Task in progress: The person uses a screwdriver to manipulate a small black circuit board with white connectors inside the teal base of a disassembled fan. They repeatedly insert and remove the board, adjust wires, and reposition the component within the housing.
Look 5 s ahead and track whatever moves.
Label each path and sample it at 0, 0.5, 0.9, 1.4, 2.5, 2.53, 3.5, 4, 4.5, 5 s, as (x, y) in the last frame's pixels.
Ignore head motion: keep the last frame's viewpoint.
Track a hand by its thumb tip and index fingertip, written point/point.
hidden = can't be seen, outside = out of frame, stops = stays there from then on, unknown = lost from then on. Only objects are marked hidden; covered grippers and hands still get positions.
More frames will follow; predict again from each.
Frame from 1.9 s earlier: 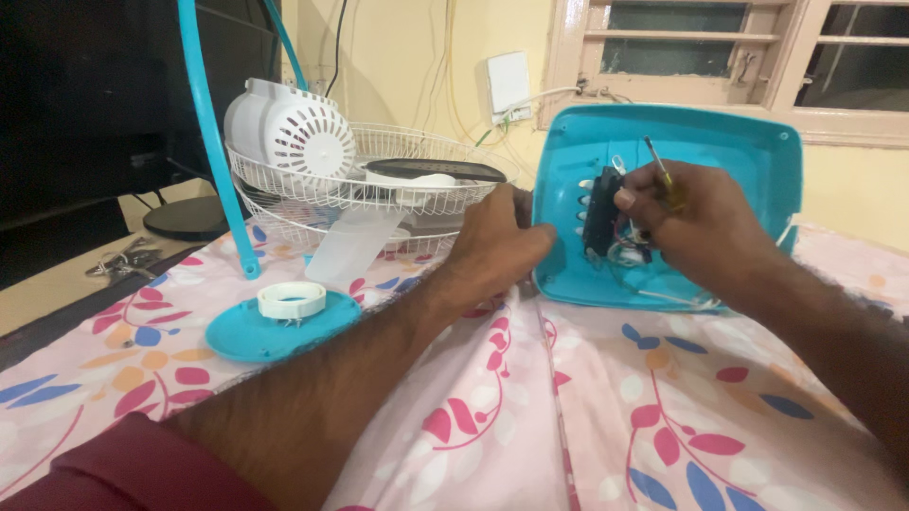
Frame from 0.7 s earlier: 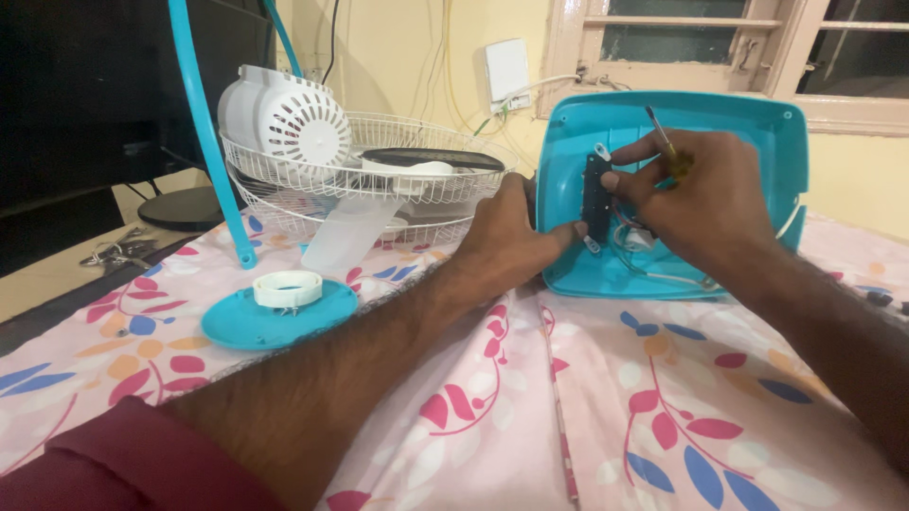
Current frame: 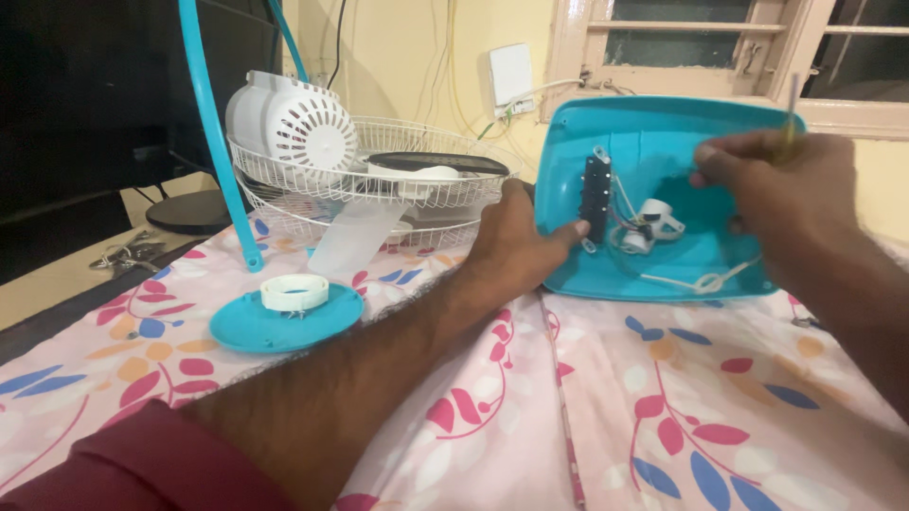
yellow-handled screwdriver: (787, 135) (732, 167) (740, 174) (769, 141) (735, 156) stops
white cylindrical capacitor: (658, 217) (652, 217) (645, 212) (648, 190) (638, 199) stops
left hand: (586, 226)/(531, 201) (574, 224)/(525, 199) (575, 223)/(527, 200) (573, 228)/(519, 197) (645, 215)/(628, 184) (644, 217)/(628, 184) (641, 221)/(635, 154) (643, 228)/(631, 172) (630, 216)/(639, 164) (663, 257)/(632, 147)
right hand: (705, 155)/(709, 153) (674, 203)/(672, 204) (674, 215)/(674, 193) (681, 180)/(701, 161) (666, 190)/(687, 165) (666, 191)/(687, 165) (664, 184)/(668, 172) (671, 181)/(679, 170) stops

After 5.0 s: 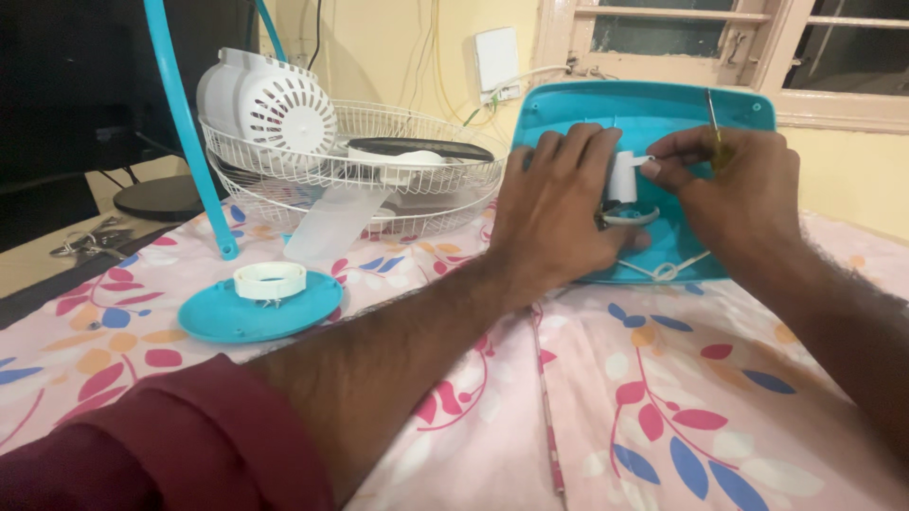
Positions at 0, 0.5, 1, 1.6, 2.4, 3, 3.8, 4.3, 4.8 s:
white cylindrical capacitor: (622, 176) (625, 166) (634, 186) (650, 187) (631, 180) stops
left hand: (644, 242)/(615, 129) (632, 260)/(614, 132) (614, 246)/(609, 140) (631, 257)/(607, 144) (631, 243)/(613, 146) (638, 233)/(608, 157) (639, 230)/(611, 151) (638, 232)/(606, 150) (641, 234)/(608, 161)
right hand: (652, 170)/(662, 156) (653, 159)/(660, 146) (656, 170)/(662, 177) (657, 180)/(637, 170) (634, 194)/(657, 176) (634, 195)/(665, 169) (631, 200)/(659, 162) (633, 193)/(665, 152) (636, 190)/(660, 155)

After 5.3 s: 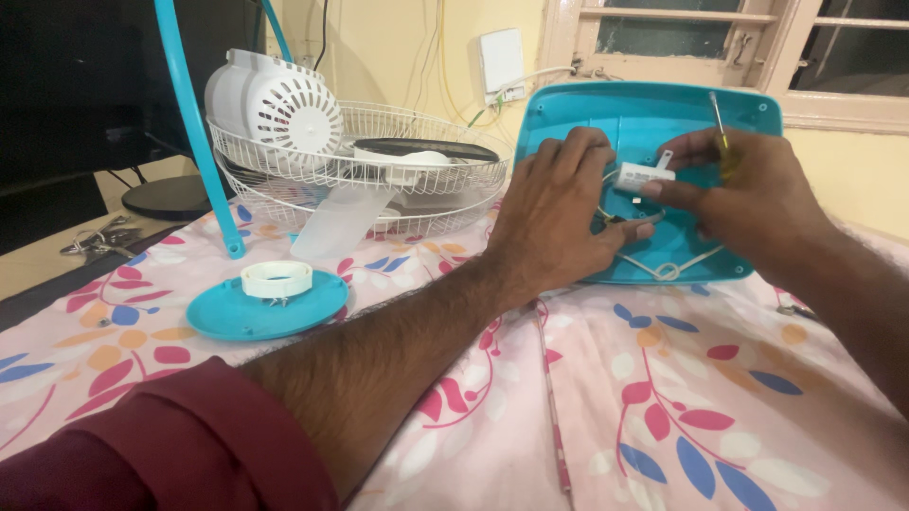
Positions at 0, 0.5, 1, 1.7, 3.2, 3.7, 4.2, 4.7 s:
yellow-handled screwdriver: (724, 148) (731, 146) (724, 149) (739, 139) (730, 308) (728, 326) stops
white cylindrical capacitor: (645, 179) (645, 184) (627, 180) (624, 184) (630, 180) (632, 185) (628, 158) (625, 168)
left hand: (644, 235)/(609, 165) (646, 237)/(610, 162) (651, 229)/(614, 139) (653, 209)/(605, 114) (621, 212)/(628, 148) (626, 222)/(625, 162) (627, 201)/(627, 138) (618, 204)/(630, 142)
right hand: (648, 195)/(670, 166) (657, 163)/(671, 172) (651, 175)/(656, 170) (660, 168)/(669, 139) (702, 327)/(715, 323) (785, 296)/(774, 287) unknown

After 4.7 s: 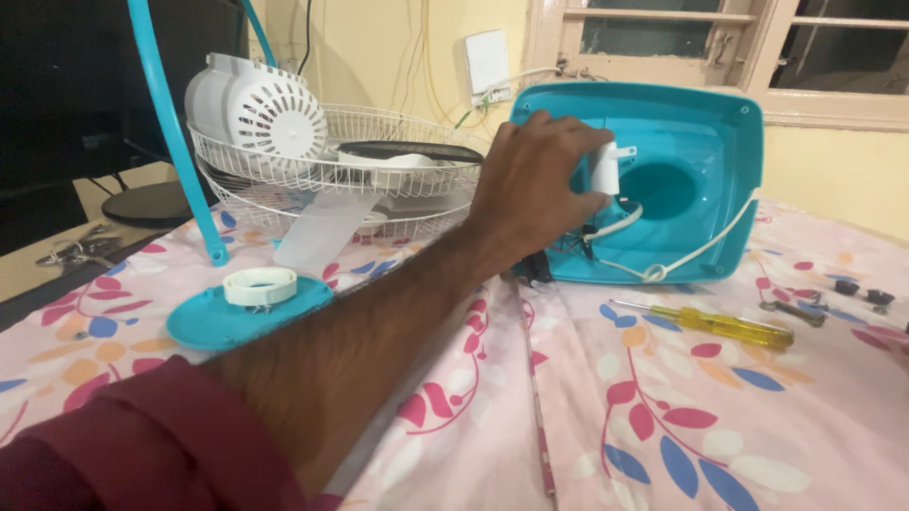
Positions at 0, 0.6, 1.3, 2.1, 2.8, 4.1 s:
right hand: (860, 282)/(856, 252) (827, 287)/(814, 277) (834, 308)/(825, 301) (825, 302)/(820, 302) (838, 273)/(836, 278) (645, 165)/(649, 161)

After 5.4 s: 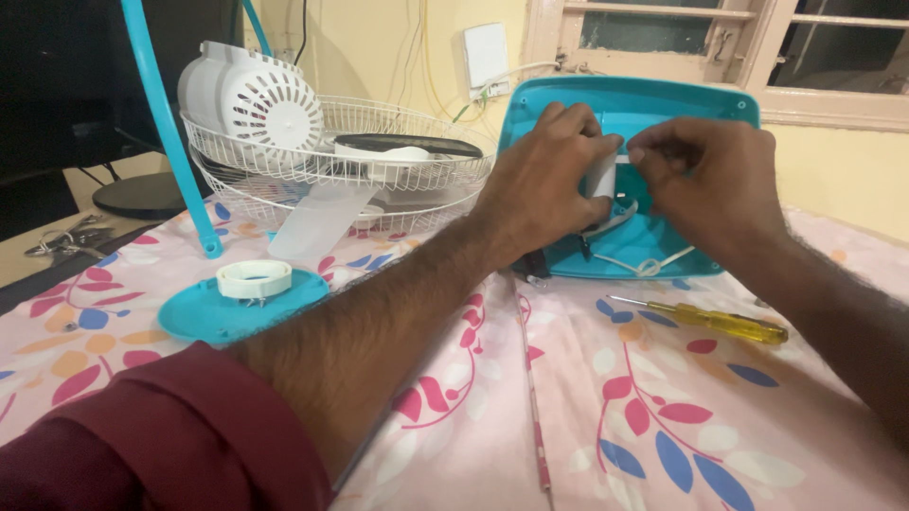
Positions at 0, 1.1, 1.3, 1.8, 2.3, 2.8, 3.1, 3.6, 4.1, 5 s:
white cylindrical capacitor: (602, 175) (595, 193) (596, 192) (598, 195) (593, 193) (594, 183) (584, 167) (595, 165) (598, 164) (611, 168)
left hand: (596, 206)/(618, 140) (569, 213)/(628, 180) (563, 210)/(633, 185) (565, 213)/(634, 185) (565, 212)/(629, 184) (571, 202)/(630, 168) (568, 195)/(598, 135) (581, 194)/(606, 134) (585, 192)/(612, 131) (598, 198)/(623, 135)
right hand: (640, 154)/(640, 144) (662, 166)/(662, 156) (662, 166)/(662, 158) (659, 172)/(659, 163) (647, 208)/(649, 188) (645, 207)/(654, 184) (653, 192)/(650, 175) (652, 171)/(654, 150) (645, 168)/(659, 140) (660, 171)/(679, 136)

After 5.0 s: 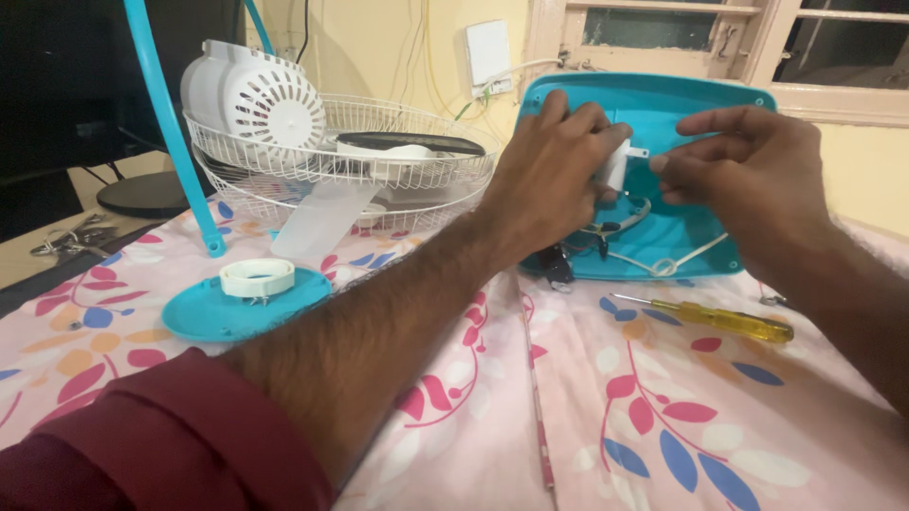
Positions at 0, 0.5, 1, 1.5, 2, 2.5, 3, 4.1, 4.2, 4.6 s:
yellow-handled screwdriver: (707, 315) (707, 315) (707, 315) (707, 315) (707, 315) (707, 315) (707, 315) (705, 319) (709, 314) (767, 148)
right hand: (665, 170)/(684, 134) (663, 166)/(682, 132) (659, 160)/(667, 153) (657, 154)/(670, 143) (651, 145)/(666, 167) (659, 154)/(674, 155) (650, 157)/(661, 169) (694, 318)/(704, 308) (700, 322)/(710, 314) (730, 162)/(746, 158)

